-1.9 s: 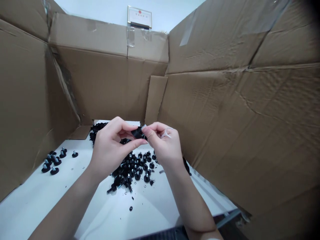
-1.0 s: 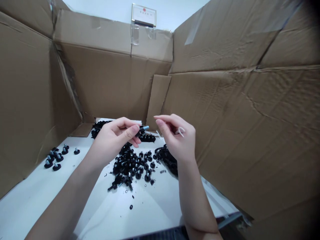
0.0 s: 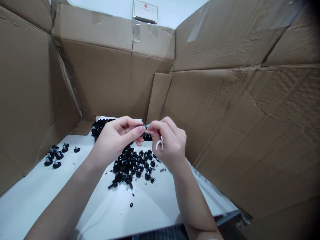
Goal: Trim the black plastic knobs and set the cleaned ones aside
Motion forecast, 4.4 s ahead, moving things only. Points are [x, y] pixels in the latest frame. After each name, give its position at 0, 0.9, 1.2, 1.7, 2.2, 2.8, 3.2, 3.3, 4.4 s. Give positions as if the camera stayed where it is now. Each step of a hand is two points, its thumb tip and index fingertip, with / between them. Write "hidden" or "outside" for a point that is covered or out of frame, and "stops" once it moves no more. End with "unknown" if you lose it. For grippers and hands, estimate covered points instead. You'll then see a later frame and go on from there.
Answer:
white plastic floss pick: [161, 140] [176, 128] [180, 132] [168, 128] [165, 131] [168, 130] [174, 128] [170, 126] [171, 120]
left hand: [145, 127]/[142, 126] [143, 127]/[144, 117] [145, 131]/[146, 120] [145, 132]/[144, 121] [145, 131]/[143, 121] [145, 131]/[145, 124] [144, 132]/[146, 122] [144, 133]/[144, 118] [140, 130]/[145, 124]
right hand: [154, 128]/[148, 133] [160, 115]/[155, 118] [192, 112]/[166, 134] [155, 126]/[154, 126] [152, 129]/[151, 129] [152, 128]/[152, 128] [163, 123]/[157, 115] [162, 125]/[154, 115] [160, 116]/[163, 116]

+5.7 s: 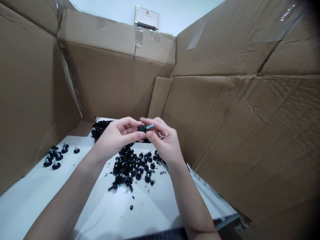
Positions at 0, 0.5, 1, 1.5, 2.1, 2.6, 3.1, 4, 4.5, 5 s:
black plastic knob with metal stud: [143, 129] [144, 129] [113, 119] [128, 129] [142, 134] [147, 128] [120, 112] [97, 124] [65, 152] [69, 153]
left hand: [146, 133]/[142, 128] [138, 133]/[136, 129] [113, 126]/[110, 118] [127, 123]/[131, 127] [141, 126]/[141, 138] [144, 123]/[142, 131] [117, 110]/[122, 109] [105, 123]/[103, 118] [71, 153]/[69, 151] [74, 150]/[72, 150]
right hand: [145, 130]/[142, 120] [156, 121]/[152, 125] [193, 111]/[188, 115] [144, 133]/[144, 119] [145, 132]/[144, 135] [147, 127]/[148, 131] [168, 114]/[164, 115] [188, 124]/[185, 122] [178, 123]/[177, 124] [175, 122]/[173, 123]

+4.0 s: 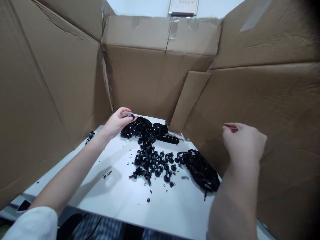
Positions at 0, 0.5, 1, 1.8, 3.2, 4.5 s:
black plastic knob with metal stud: [130, 116] [100, 138] [102, 139] [107, 141] stops
left hand: [132, 118]/[131, 113] [102, 140]/[101, 138] [105, 138]/[104, 137] [145, 151]/[143, 149] [169, 129]/[167, 133] [175, 142]/[177, 133]
right hand: [227, 129]/[222, 126] [213, 127]/[212, 127] [208, 125]/[206, 126] [198, 124]/[194, 125] [174, 125]/[171, 129] [180, 131]/[178, 137]

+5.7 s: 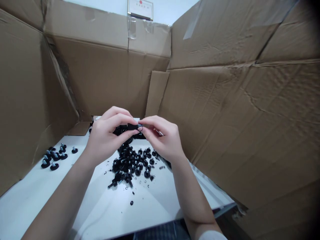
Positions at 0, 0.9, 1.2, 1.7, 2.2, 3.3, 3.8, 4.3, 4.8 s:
black plastic knob with metal stud: [134, 127] [135, 125] [128, 117] [128, 120] [138, 122] [140, 120] [142, 122] stops
white plastic floss pick: hidden [171, 123] [170, 122] [168, 122] [166, 121] [161, 126] stops
left hand: [137, 129]/[137, 125] [135, 128]/[138, 123] [132, 120]/[129, 111] [127, 108]/[137, 120] [136, 117]/[139, 121] [138, 118]/[139, 122] [141, 121]/[140, 122] [146, 127]/[143, 123] [144, 124]/[142, 123]
right hand: [144, 126]/[138, 125] [158, 112]/[148, 114] [158, 121]/[151, 119] [167, 109]/[155, 115] [157, 119]/[154, 118] [152, 124]/[156, 125] [152, 123]/[158, 126] [150, 127]/[156, 129] [150, 126]/[156, 128]

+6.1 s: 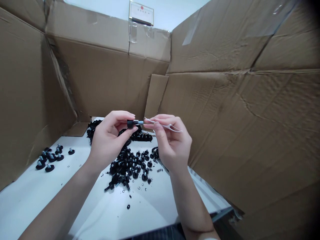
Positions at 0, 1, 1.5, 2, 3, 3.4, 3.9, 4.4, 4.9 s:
black plastic knob with metal stud: [133, 123] [136, 122] [136, 123] [136, 123] [140, 134] [144, 138] [121, 116] [135, 128] [136, 130]
white plastic floss pick: [165, 126] [157, 126] [157, 128] [157, 129] [160, 132] [161, 127] [187, 118] [149, 124] [150, 125]
left hand: [136, 128]/[135, 118] [139, 127]/[138, 119] [139, 128]/[139, 120] [139, 129]/[139, 121] [140, 140]/[148, 131] [141, 141]/[148, 135] [120, 115]/[120, 110] [133, 119]/[133, 124] [139, 131]/[138, 127]
right hand: [157, 125]/[154, 125] [149, 126]/[142, 122] [150, 128]/[143, 125] [149, 128]/[142, 126] [147, 132]/[147, 136] [148, 130]/[151, 130] [173, 111]/[175, 113] [138, 132]/[135, 125] [143, 126]/[142, 133]

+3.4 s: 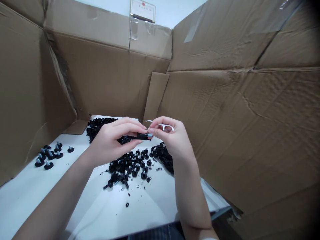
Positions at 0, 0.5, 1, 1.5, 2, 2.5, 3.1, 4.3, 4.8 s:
black plastic knob with metal stud: [143, 136] [120, 113] [134, 126] [135, 129] [132, 123] [125, 116] [135, 128] [135, 130] [124, 122]
white plastic floss pick: [161, 125] [188, 117] [148, 122] [150, 124] [159, 119] [166, 117] [146, 119] [152, 119] [176, 112]
left hand: [140, 140]/[147, 133] [119, 113]/[119, 108] [132, 117]/[133, 122] [138, 129]/[137, 125] [134, 126]/[138, 122] [127, 120]/[125, 113] [134, 121]/[136, 122] [137, 135]/[135, 130] [127, 125]/[122, 120]
right hand: [147, 128]/[150, 128] [174, 110]/[175, 111] [137, 130]/[135, 123] [142, 124]/[141, 132] [150, 116]/[150, 121] [158, 113]/[156, 119] [132, 134]/[135, 124] [144, 117]/[146, 123] [167, 110]/[167, 115]

